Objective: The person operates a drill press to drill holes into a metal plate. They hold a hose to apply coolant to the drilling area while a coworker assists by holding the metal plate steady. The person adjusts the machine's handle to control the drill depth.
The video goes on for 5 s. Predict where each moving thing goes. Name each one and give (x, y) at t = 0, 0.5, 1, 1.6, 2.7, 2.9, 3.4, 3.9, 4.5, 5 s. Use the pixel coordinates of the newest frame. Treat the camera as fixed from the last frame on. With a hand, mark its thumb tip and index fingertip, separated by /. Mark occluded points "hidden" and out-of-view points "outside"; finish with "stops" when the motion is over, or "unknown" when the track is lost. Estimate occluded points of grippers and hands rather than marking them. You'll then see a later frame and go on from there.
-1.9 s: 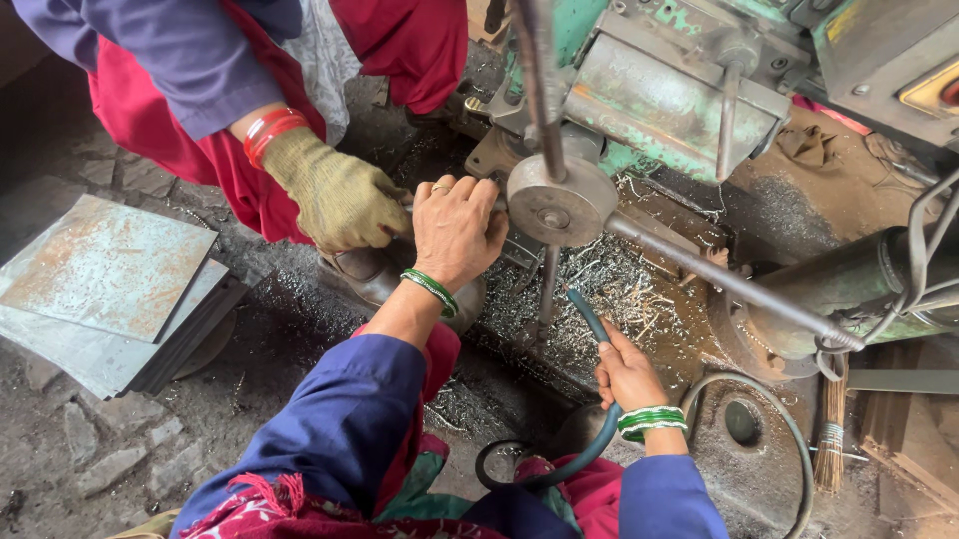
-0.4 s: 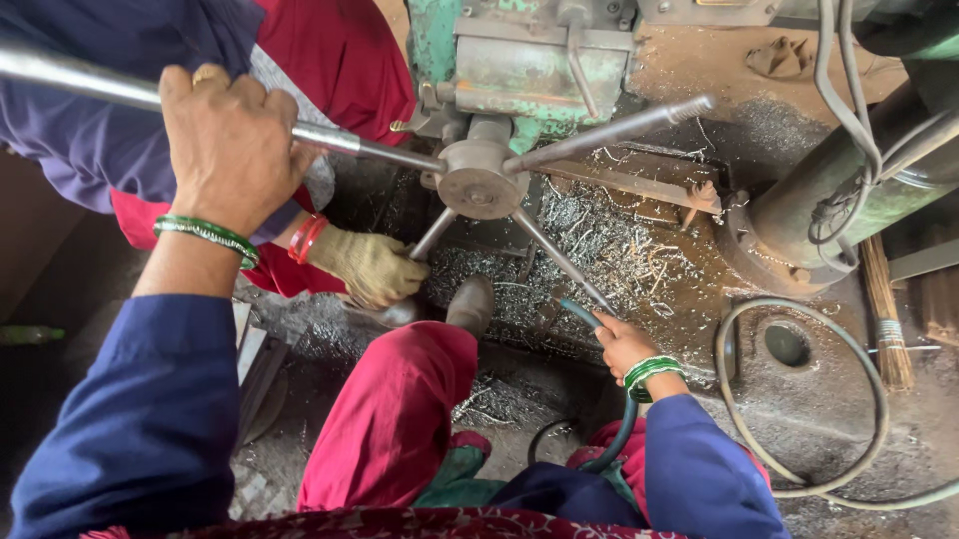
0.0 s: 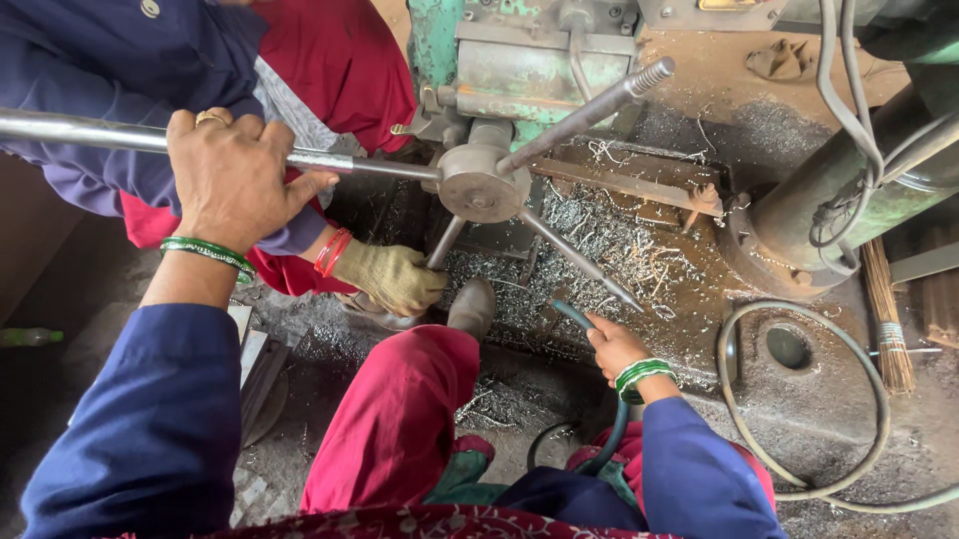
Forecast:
spoked steel drill press feed handle: (481, 186) (477, 189) (481, 187) (497, 187) (474, 190) (477, 189) (495, 177) (495, 177) (513, 182) (528, 183)
blue-green coolant hose: (622, 410) (622, 413) (624, 418) (623, 420) (612, 407) (605, 408) (582, 417) (584, 415) (585, 420) (587, 408)
left hand: (331, 182)/(268, 165) (346, 195)/(293, 183) (353, 209)/(317, 203) (360, 211)/(340, 205) (362, 213)/(332, 188) (393, 206)/(362, 166) (465, 324)/(449, 268) (477, 321)/(465, 275) (356, 234)/(337, 224) (363, 226)/(347, 226)
right hand: (589, 332)/(584, 313) (589, 332)/(584, 312) (590, 337)/(585, 315) (588, 341)/(583, 316) (585, 320)/(584, 294) (580, 319)/(579, 292) (570, 331)/(574, 303) (570, 354)/(573, 323) (574, 348)/(577, 319) (573, 344)/(576, 316)

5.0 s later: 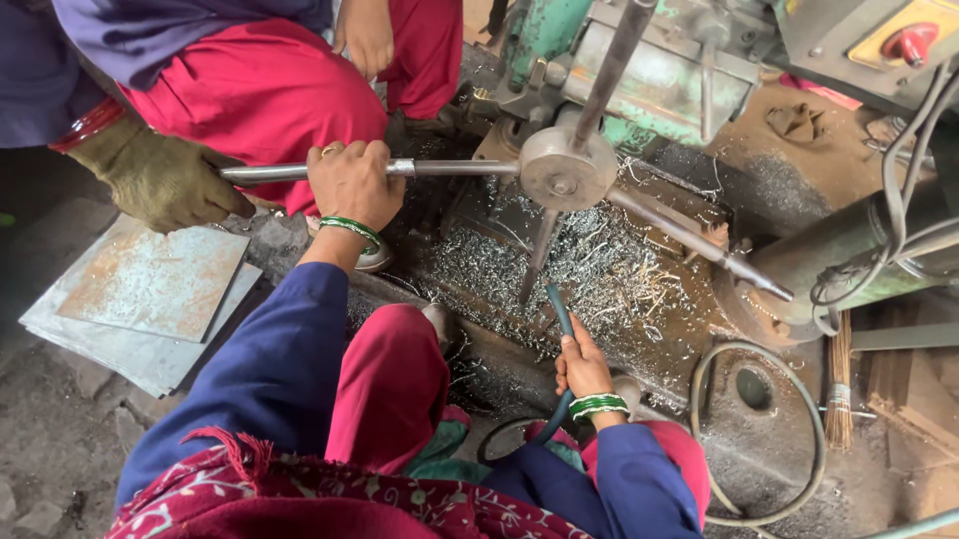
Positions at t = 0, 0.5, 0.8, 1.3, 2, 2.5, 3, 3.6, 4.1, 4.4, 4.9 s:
left hand: (396, 172)/(380, 167) (396, 174)/(380, 171) (394, 176)/(380, 171) (396, 177)/(379, 175) (398, 185)/(383, 180) (398, 186)/(384, 184) (402, 191)/(388, 188) (402, 196)/(389, 193) stops

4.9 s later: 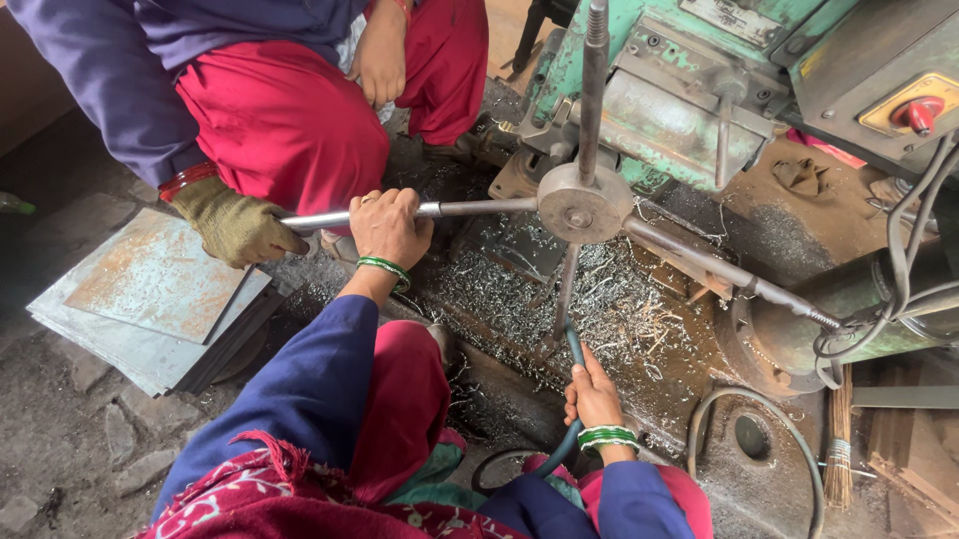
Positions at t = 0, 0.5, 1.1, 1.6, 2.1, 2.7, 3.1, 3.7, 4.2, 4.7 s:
blue-green coolant hose: (572, 434) (573, 435) (573, 434) (573, 434) (573, 434) (574, 433) (574, 432) (575, 433) (579, 440) (551, 437)
left hand: (422, 219)/(410, 214) (423, 223)/(410, 219) (422, 215)/(410, 211) (421, 223)/(409, 219) (422, 225)/(409, 222) (422, 229)/(409, 226) (422, 230)/(409, 228) (422, 233)/(410, 231) (423, 238)/(409, 238) (420, 233)/(408, 230)

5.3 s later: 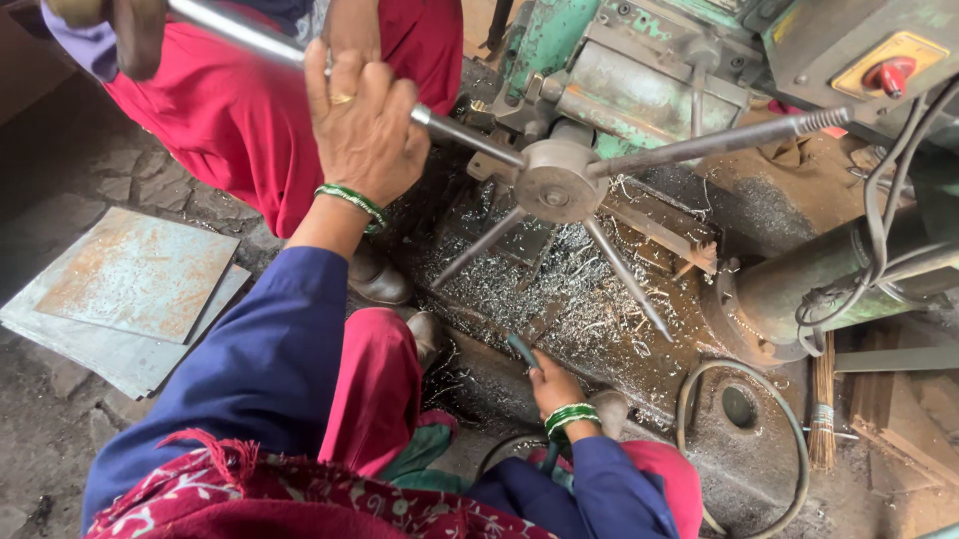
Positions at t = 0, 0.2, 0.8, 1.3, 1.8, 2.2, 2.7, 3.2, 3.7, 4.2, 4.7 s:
spoked steel drill press feed handle: (559, 183) (559, 178) (546, 170) (540, 174) (542, 180) (544, 182) (547, 184) (549, 186) (551, 187) (555, 189) (559, 190)
blue-green coolant hose: (553, 445) (548, 421) (541, 419) (539, 423) (534, 421) stops
left hand: (409, 128)/(400, 106) (449, 122)/(441, 81) (436, 269)/(418, 214) (432, 255)/(407, 200) (433, 255)/(414, 206) (435, 259)/(419, 212) (434, 261)/(420, 212) (434, 263)/(421, 214) (443, 273)/(432, 230) (443, 274)/(433, 231) (447, 278)/(438, 239)
right hand: (533, 369)/(535, 347) (547, 352)/(556, 329) stops

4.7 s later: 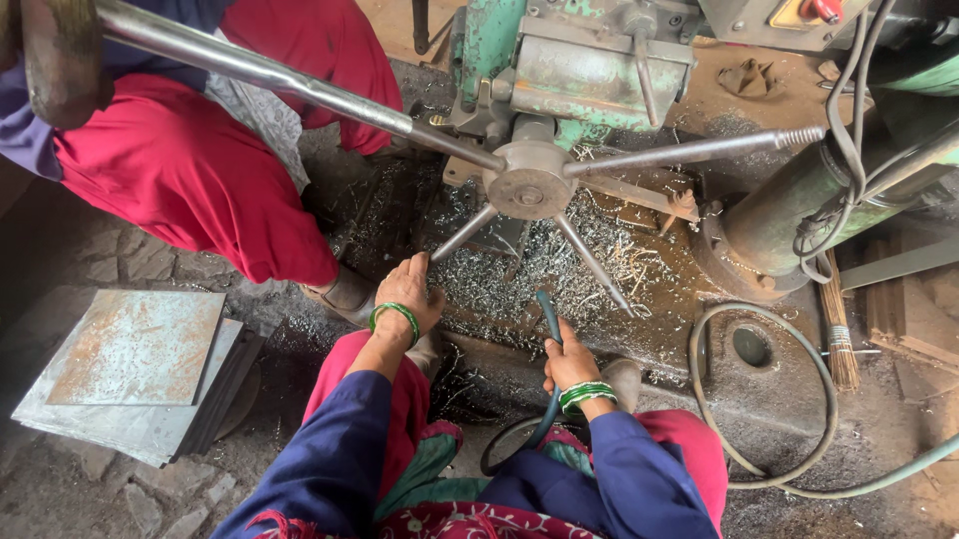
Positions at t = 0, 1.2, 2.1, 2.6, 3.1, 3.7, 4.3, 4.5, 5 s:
spoked steel drill press feed handle: (529, 183) (534, 190) (536, 190) (538, 190) (541, 191) (544, 191) stops
left hand: (439, 292)/(422, 256) (448, 301)/(431, 276) (449, 300)/(429, 278) (452, 303)/(432, 281) (456, 304)/(436, 279) (457, 306)/(438, 280) (456, 306)/(445, 283) (456, 309)/(444, 286) (455, 311)/(452, 295)

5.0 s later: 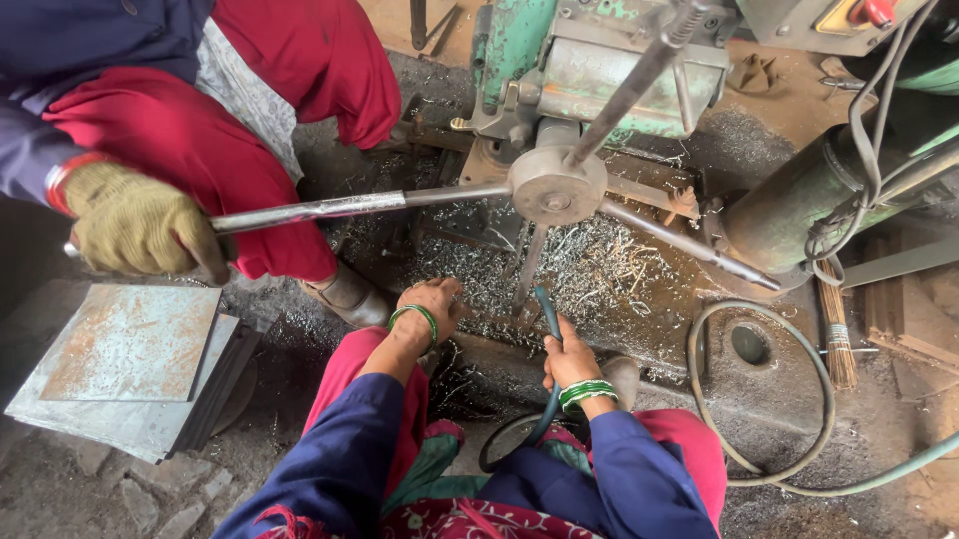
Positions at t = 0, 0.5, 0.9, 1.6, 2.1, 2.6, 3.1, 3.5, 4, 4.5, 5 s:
left hand: (460, 307)/(456, 291) (461, 309)/(456, 295) (453, 303)/(439, 289) (461, 308)/(456, 294) (443, 259)/(442, 244) (365, 235)/(337, 177) (357, 233)/(340, 226) (359, 232)/(343, 226) stops

